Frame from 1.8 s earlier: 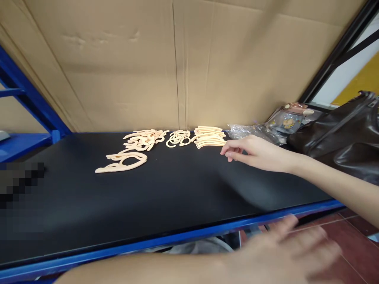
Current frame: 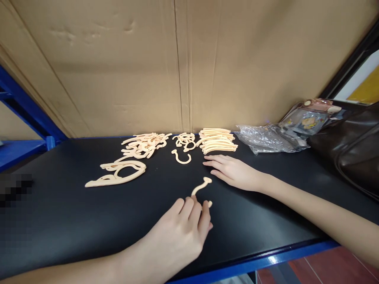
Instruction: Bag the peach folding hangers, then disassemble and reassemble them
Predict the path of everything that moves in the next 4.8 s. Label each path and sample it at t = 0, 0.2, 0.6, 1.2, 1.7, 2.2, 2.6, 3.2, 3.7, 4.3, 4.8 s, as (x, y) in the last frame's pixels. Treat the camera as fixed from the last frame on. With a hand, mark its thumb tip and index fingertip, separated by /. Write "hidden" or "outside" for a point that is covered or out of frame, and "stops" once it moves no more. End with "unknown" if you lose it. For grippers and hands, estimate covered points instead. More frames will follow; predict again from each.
peach hanger hook: (198, 189) (200, 208) stops
peach hanger hook: (181, 160) (181, 160) (188, 153) (179, 147) hidden hidden hidden hidden hidden hidden hidden
peach forked hanger end pieces: hidden hidden hidden hidden hidden hidden hidden (132, 146) (132, 139) (189, 174) (194, 188)
left hand: (207, 220)/(208, 202) (205, 202)/(202, 189) (187, 169)/(183, 154) (190, 170)/(187, 157) (148, 152)/(136, 141) (128, 151)/(138, 142) (131, 147)/(134, 146) (127, 146)/(137, 146) (126, 140)/(130, 141) (189, 176)/(189, 181) (186, 189)/(194, 181)
right hand: (213, 172)/(203, 166) (212, 172)/(203, 165) (213, 172)/(204, 165) (212, 172)/(204, 165) (213, 173)/(204, 165) (213, 172)/(204, 165) (213, 173)/(203, 166) (213, 173)/(204, 165) (213, 173)/(204, 165) (213, 172)/(204, 164) (216, 161)/(209, 155)

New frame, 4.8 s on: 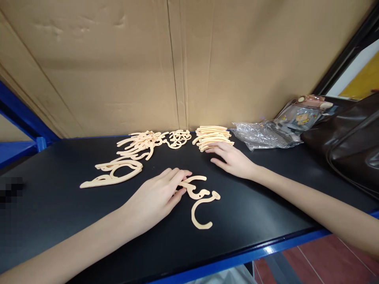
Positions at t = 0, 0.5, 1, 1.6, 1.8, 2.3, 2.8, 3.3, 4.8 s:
peach hanger hook: (197, 204) (193, 205) (191, 199) (191, 192) (191, 192) (191, 192) (189, 190) (189, 190) (193, 166)
peach forked hanger end pieces: (191, 186) (194, 186) (195, 182) (190, 179) (190, 180) (189, 180) (184, 184) (191, 178) (191, 178)
peach curved hanger arm: (210, 146) (213, 146) (212, 147) (207, 156) (205, 157) (202, 171) (195, 174) (193, 174) (179, 164)
peach curved hanger arm: hidden hidden hidden (209, 144) (211, 147) (204, 165) (200, 167) stops
left hand: (183, 187)/(191, 179) (197, 218)/(212, 196) (191, 207)/(206, 192) (187, 196)/(202, 187) (188, 196)/(203, 188) (188, 196)/(208, 183) (186, 187)/(192, 173) (182, 178)/(187, 170) (164, 152)/(168, 160)
right hand: (213, 159)/(206, 153) (221, 149)/(217, 145) (223, 150)/(216, 148) (218, 152)/(216, 148) (219, 152)/(218, 152) (211, 169)/(201, 164) (209, 168)/(213, 171) (209, 173)/(205, 177) (213, 170)/(207, 173)

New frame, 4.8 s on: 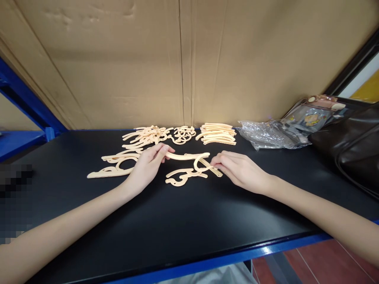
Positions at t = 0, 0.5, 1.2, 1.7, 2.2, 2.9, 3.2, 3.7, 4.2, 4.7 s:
peach hanger hook: (198, 161) (218, 147) (215, 148) (212, 148) (211, 148) (220, 149) (210, 152) (211, 152) (215, 149) (213, 148)
peach curved hanger arm: (187, 157) (173, 144) (175, 170) (179, 182) (179, 180) (180, 179) (182, 179) (184, 178) (183, 179) (181, 177)
left hand: (169, 146)/(173, 154) (164, 145)/(161, 147) (186, 198)/(175, 186) (192, 184)/(188, 181) (190, 182)/(186, 179) (191, 181)/(185, 179) (194, 182)/(187, 177) (194, 182)/(187, 176) stops
right hand: (219, 166)/(212, 169) (216, 159)/(209, 151) (215, 161)/(208, 155) (216, 157)/(207, 155) (215, 158)/(210, 160) (217, 160)/(218, 163) (213, 171)/(220, 181) (216, 174)/(222, 185) (217, 166)/(222, 178) (209, 146)/(214, 162)

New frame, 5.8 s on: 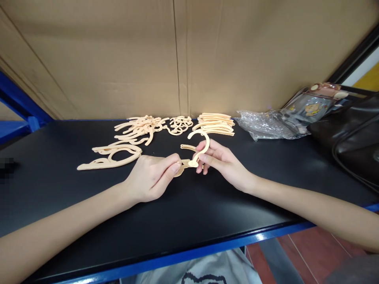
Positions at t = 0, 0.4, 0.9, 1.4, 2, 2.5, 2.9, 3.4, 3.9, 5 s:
peach hanger hook: (205, 147) (204, 148) (203, 149) (205, 148) (202, 152) (201, 155) (200, 156) stops
peach curved hanger arm: (176, 164) (177, 167) (177, 168) (178, 166) (181, 173) (180, 175) (177, 178) (177, 180) (175, 182) (141, 166)
left hand: (176, 164)/(174, 176) (179, 169)/(174, 177) (180, 169)/(175, 177) (179, 168)/(175, 175) (180, 171)/(181, 181) (180, 172)/(178, 183) (184, 180)/(180, 183) (188, 180)/(179, 185) (186, 181)/(183, 185) (194, 183)/(184, 178)
right hand: (198, 155)/(197, 154) (196, 159)/(198, 158) (195, 160)/(198, 159) (196, 158)/(201, 154) (196, 162)/(204, 155) (195, 166)/(202, 158) (193, 167)/(201, 160) (193, 169)/(198, 162) stops

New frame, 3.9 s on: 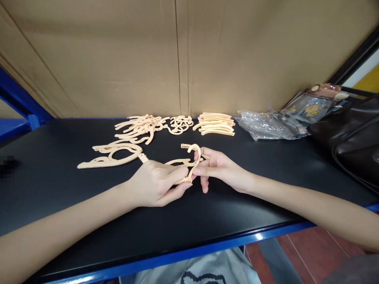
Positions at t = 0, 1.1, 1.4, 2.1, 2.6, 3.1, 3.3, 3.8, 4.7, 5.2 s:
peach hanger hook: (198, 158) (200, 157) (201, 156) (202, 157) (203, 142) (181, 134) (175, 135) (172, 136) (183, 143) (183, 147)
peach curved hanger arm: (175, 181) (142, 164) (142, 164) (141, 165) (126, 162) (153, 175) (148, 176) (155, 183) (156, 189) (156, 193)
peach curved hanger arm: (188, 147) (188, 147) (188, 147) (188, 147) (188, 147) (198, 150) (199, 151) (197, 140) (207, 152) (201, 163)
left hand: (186, 181)/(183, 184) (194, 182)/(185, 177) (195, 180)/(185, 176) (194, 180)/(182, 177) (181, 163)/(177, 165) (181, 152)/(181, 150) (177, 150)/(177, 148) (177, 151)/(177, 152) (187, 162)/(181, 167) (188, 165)/(181, 172)
right hand: (193, 170)/(197, 162) (193, 170)/(199, 162) (193, 168)/(200, 161) (194, 170)/(202, 163) (198, 160)/(201, 153) (204, 157)/(207, 152) (210, 153)/(212, 157) (211, 139)/(214, 153) (199, 161)/(208, 160) (197, 169)/(201, 164)

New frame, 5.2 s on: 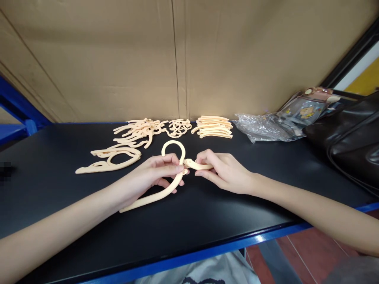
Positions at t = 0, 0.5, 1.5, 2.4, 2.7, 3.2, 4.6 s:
peach hanger hook: (182, 151) (190, 154) (189, 156) (190, 159) (192, 161) (192, 159) (202, 137)
peach curved hanger arm: (155, 197) (158, 199) (160, 196) (159, 198) (161, 198) (164, 194) (180, 161)
peach curved hanger arm: (200, 166) (204, 169) (203, 174) (201, 180) (201, 180) (201, 181) (206, 150)
left hand: (187, 168)/(180, 175) (192, 173)/(188, 177) (190, 177)/(185, 182) (190, 181)/(183, 185) (191, 183)/(184, 185) (190, 181)/(183, 183) (185, 165)/(187, 157)
right hand: (196, 172)/(200, 168) (196, 176)/(203, 175) (194, 182)/(201, 180) (194, 186)/(200, 184) (194, 186)/(200, 185) (191, 191)/(198, 186) (204, 153)/(206, 143)

